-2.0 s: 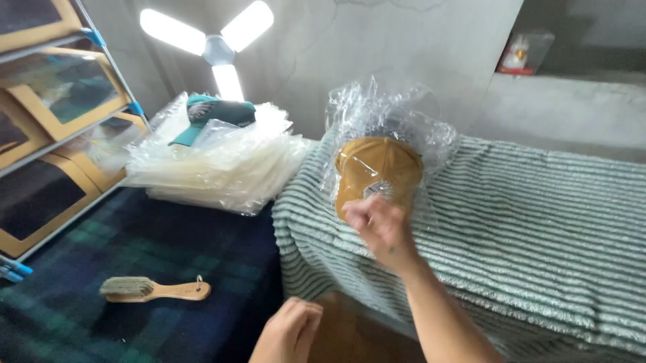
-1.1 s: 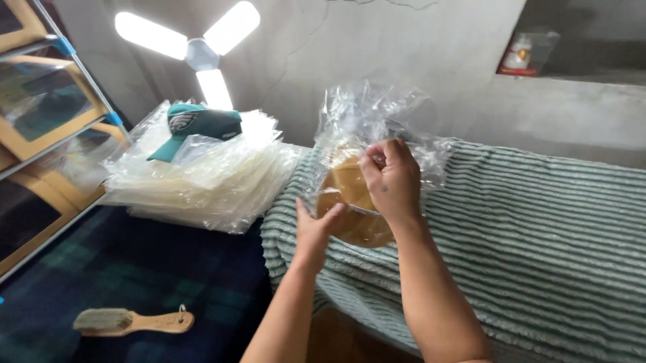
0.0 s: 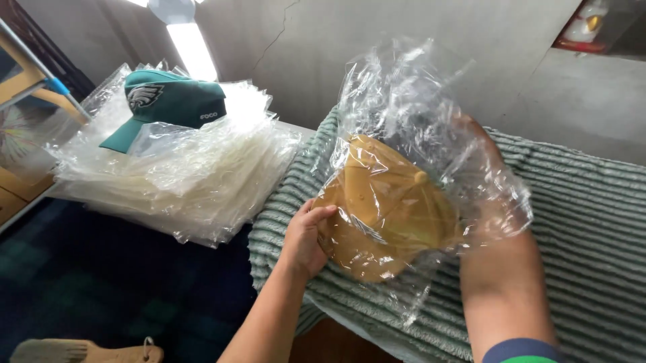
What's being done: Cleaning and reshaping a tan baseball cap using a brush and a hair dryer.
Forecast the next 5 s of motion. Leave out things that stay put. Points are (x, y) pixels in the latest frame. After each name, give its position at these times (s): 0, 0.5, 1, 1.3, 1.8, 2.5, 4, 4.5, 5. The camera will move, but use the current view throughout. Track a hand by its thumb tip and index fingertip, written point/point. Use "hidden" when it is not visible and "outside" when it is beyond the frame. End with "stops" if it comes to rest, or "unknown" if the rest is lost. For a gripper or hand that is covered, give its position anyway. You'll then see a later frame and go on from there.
tan baseball cap: (386, 210) (374, 236) outside outside outside outside outside stops
clear plastic bag: (404, 182) (394, 212) outside outside outside outside outside outside outside
left hand: (338, 208)/(333, 201) (320, 227)/(316, 226) outside outside outside outside outside outside outside
right hand: (451, 132)/(450, 124) (446, 148)/(441, 135) (335, 141)/(333, 140) outside/(105, 341) outside/(84, 354) outside outside outside outside

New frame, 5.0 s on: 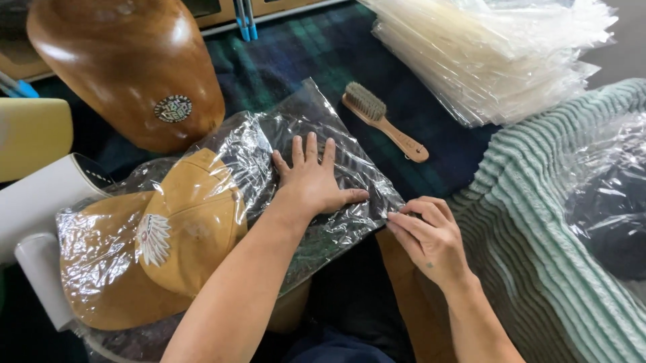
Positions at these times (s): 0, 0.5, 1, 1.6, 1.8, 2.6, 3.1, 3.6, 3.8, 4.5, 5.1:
clear plastic bag: (242, 217) (242, 216) (242, 217) (256, 211) (251, 209) (249, 214) (250, 217) (258, 207) stops
left hand: (370, 192)/(328, 142) (371, 194)/(328, 142) (370, 193)/(325, 141) (381, 225)/(372, 202) (367, 218)/(361, 211) (362, 240)/(362, 231) (367, 253)/(362, 233) (375, 212)/(357, 196) (320, 164)/(313, 132) (322, 164)/(316, 126) (322, 166)/(316, 128)
right hand: (391, 223)/(391, 214) (390, 219)/(390, 214) (442, 206)/(442, 204) (416, 193)/(424, 184) (418, 192)/(433, 179) (422, 220)/(417, 220) (403, 206)/(403, 207) (373, 119)/(372, 111) (317, 84)/(308, 67) (310, 90)/(302, 88) (321, 82)/(321, 79)

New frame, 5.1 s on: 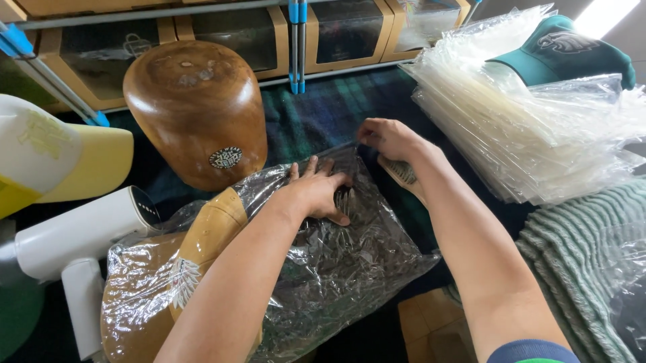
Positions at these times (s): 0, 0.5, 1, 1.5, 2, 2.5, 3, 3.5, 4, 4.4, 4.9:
left hand: (353, 224)/(351, 184) (354, 222)/(355, 180) (355, 223)/(355, 180) (356, 223)/(355, 181) (356, 223)/(353, 182) (357, 223)/(353, 181) (358, 224)/(352, 182) (355, 222)/(352, 182) (377, 221)/(366, 200) (389, 240)/(362, 202) (390, 242)/(364, 202)
right hand: (360, 140)/(360, 137) (338, 158)/(346, 147) (340, 153)/(349, 140) (369, 147)/(376, 128) (364, 163)/(372, 152) (362, 188)/(368, 173) (371, 187)/(368, 178) (396, 169)/(399, 156) (378, 197)/(390, 180) (406, 200)/(415, 183) (393, 222)/(404, 202)

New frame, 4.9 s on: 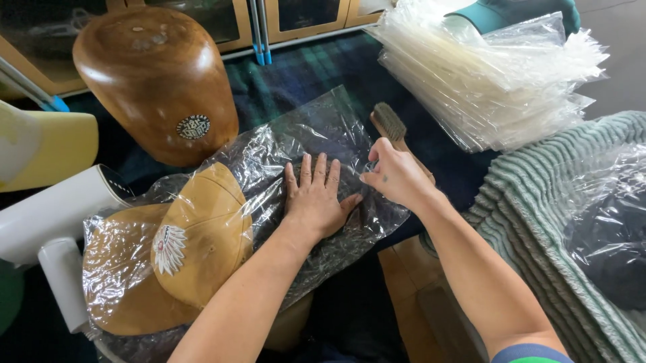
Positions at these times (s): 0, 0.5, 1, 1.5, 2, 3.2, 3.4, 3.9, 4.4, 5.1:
clear plastic bag: (254, 222) (257, 221) (256, 226) (257, 225) (259, 224) (276, 226) (275, 227) (276, 225) (280, 220) (281, 231)
left hand: (362, 196)/(335, 164) (365, 195)/(337, 161) (390, 226)/(362, 189) (392, 226)/(363, 189) (393, 226)/(363, 188) (257, 217)/(205, 182) (257, 217)/(203, 183) (259, 215)/(202, 182) (247, 212)/(194, 179) (220, 213)/(174, 184)
right hand: (365, 179)/(373, 160) (406, 162)/(417, 155) (394, 201)/(393, 178) (400, 226)/(411, 203) (444, 230)/(440, 214) (372, 178)/(380, 166) (364, 192)/(371, 177) (367, 180)/(370, 186) (382, 159)/(382, 150) (257, 210)/(251, 201)

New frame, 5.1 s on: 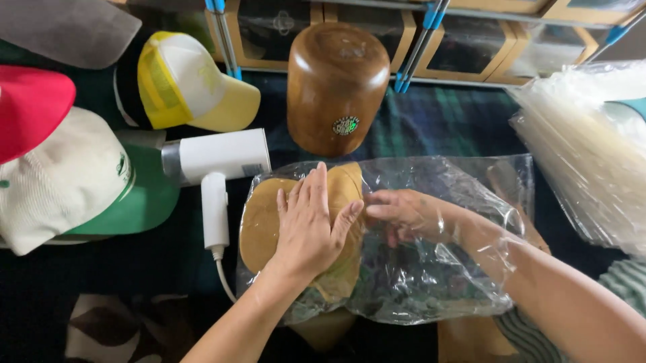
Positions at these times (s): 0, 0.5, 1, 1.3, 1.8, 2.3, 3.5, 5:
tan baseball cap: (303, 230) (445, 225) (402, 210) (359, 196) (332, 189) (353, 191) (338, 85) (340, 90)
clear plastic bag: (384, 240) (399, 239) (387, 244) (371, 216) stops
left hand: (360, 205)/(321, 168) (314, 220)/(287, 195) (315, 215)/(283, 182) (311, 167)/(316, 144) (294, 178)/(285, 160) (299, 174)/(289, 162) (295, 36)/(304, 10) (274, 75)/(265, 67)
right hand: (375, 214)/(362, 204) (493, 192)/(481, 177) unknown

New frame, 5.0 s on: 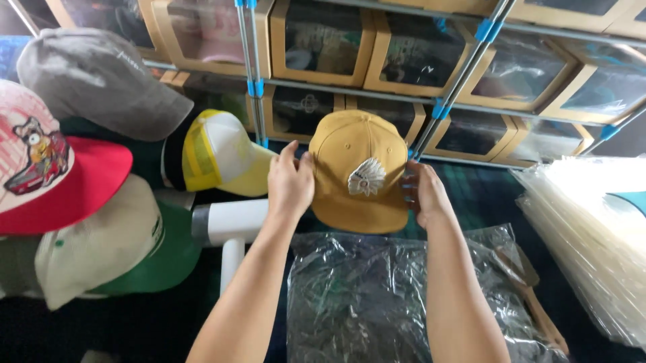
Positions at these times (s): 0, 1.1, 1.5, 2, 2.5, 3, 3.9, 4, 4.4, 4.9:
clear plastic bag: (399, 300) (399, 300) (399, 300) (399, 300) (393, 341) (393, 329) (393, 344) (391, 337) (382, 322) (383, 332)
left hand: (305, 155)/(296, 146) (336, 113)/(337, 118) (337, 116)/(337, 127) (336, 268)/(323, 270) (353, 291)/(341, 260) (343, 278)/(327, 248) (452, 273)/(477, 264) (464, 253)/(494, 252) (455, 233)/(465, 240) (443, 232)/(450, 239)
right hand: (411, 161)/(406, 169) (398, 135)/(386, 141) (392, 138)/(383, 144) (434, 207)/(434, 208) (399, 309)/(411, 274) (390, 281)/(401, 251) outside outside outside outside

